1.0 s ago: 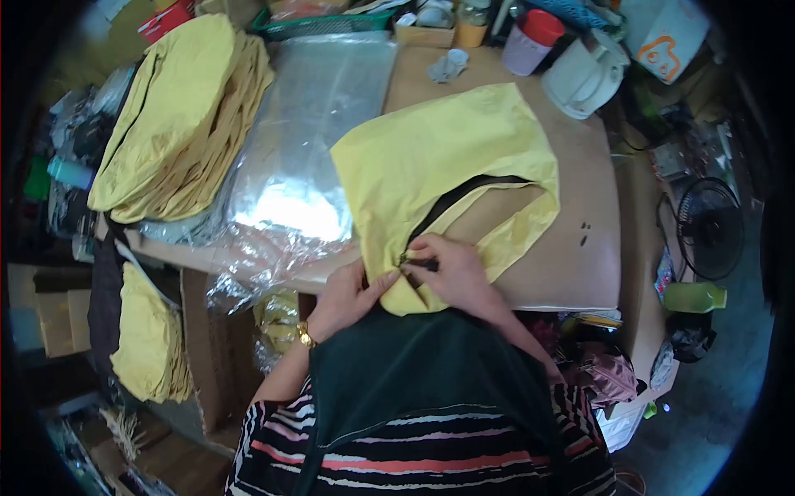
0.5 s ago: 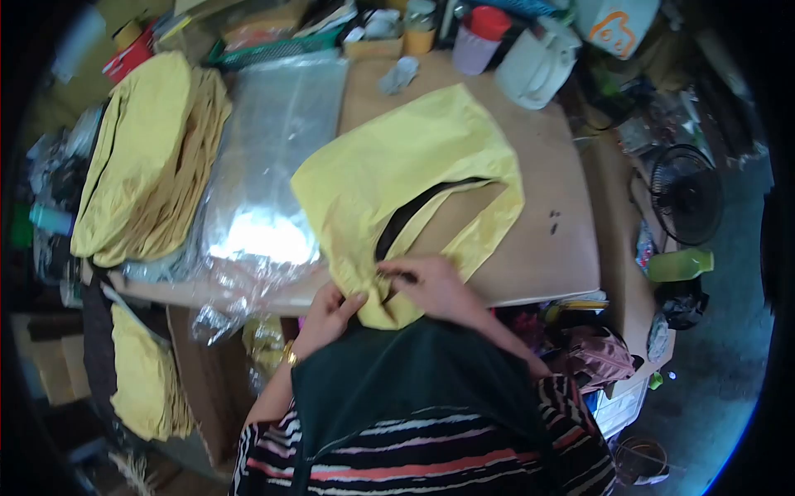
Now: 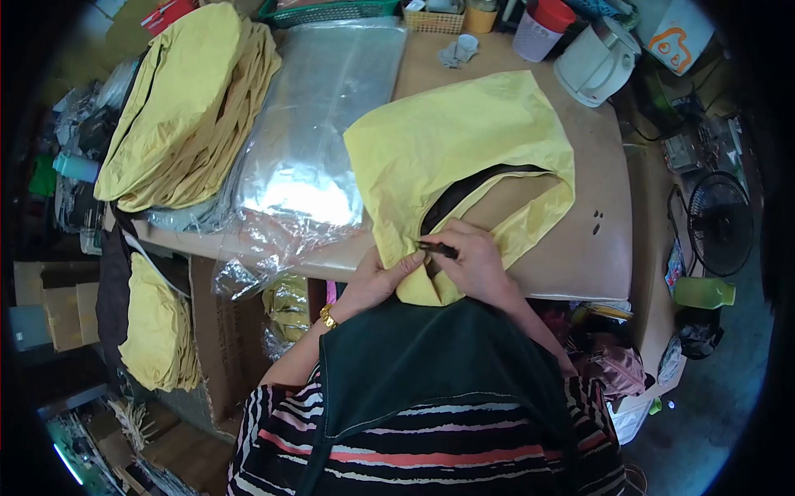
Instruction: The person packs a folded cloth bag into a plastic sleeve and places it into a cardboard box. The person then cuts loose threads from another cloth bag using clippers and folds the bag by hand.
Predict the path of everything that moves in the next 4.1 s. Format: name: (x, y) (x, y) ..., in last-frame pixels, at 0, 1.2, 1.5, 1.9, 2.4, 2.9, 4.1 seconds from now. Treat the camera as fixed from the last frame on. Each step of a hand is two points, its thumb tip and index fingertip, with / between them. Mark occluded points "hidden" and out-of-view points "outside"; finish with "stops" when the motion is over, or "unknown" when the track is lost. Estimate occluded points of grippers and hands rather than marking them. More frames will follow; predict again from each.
yellow cloth shoulder bag: (450, 146) (446, 156) (444, 150) (451, 146) (442, 155) (435, 157) (433, 97)
small black thread clippers: (439, 249) (571, 210) (573, 213) (585, 133) (537, 91) stops
left hand: (419, 255)/(420, 244) (360, 105)/(360, 113) (334, 96)/(333, 109) (413, 200)/(417, 159) (346, 101)/(339, 98) (321, 227)/(312, 257) (383, 149)/(403, 144)
right hand: (436, 253)/(428, 236) (551, 208)/(564, 204) (559, 208)/(565, 207) (561, 137)/(562, 136) (529, 108)/(529, 105) (472, 265)/(470, 256) (513, 229)/(529, 237)

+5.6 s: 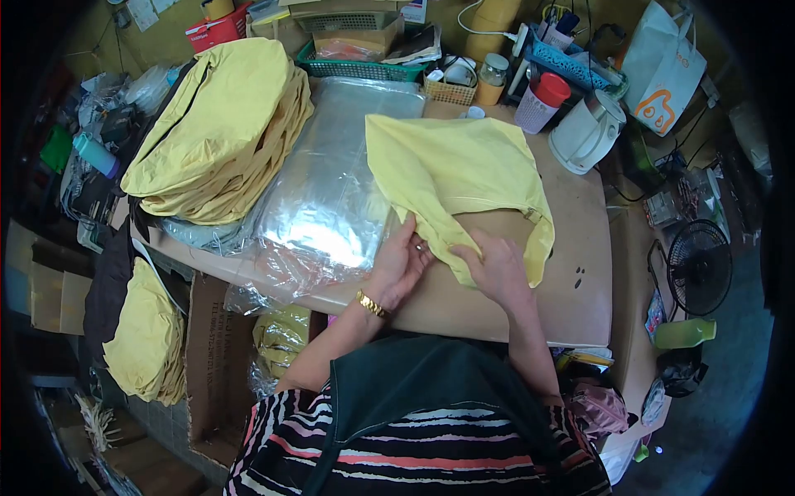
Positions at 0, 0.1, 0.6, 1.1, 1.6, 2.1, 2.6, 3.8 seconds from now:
yellow cloth shoulder bag: (450, 174) (454, 170) (466, 178) (463, 175) (465, 171) (457, 167) (457, 164) (458, 170)
left hand: (414, 217)/(432, 217) (401, 210)/(421, 210) (445, 243)/(446, 245) (430, 229)/(442, 225) (435, 236)/(442, 242) (393, 213)/(409, 214) (417, 238)/(433, 243) (456, 260)/(459, 251)
right hand: (461, 241)/(473, 242) (463, 243)/(473, 249) (462, 220)/(471, 221) (464, 198)/(472, 209) (439, 204)/(453, 217) (447, 239)/(457, 245) (441, 220)/(455, 234) (468, 217)/(479, 236)

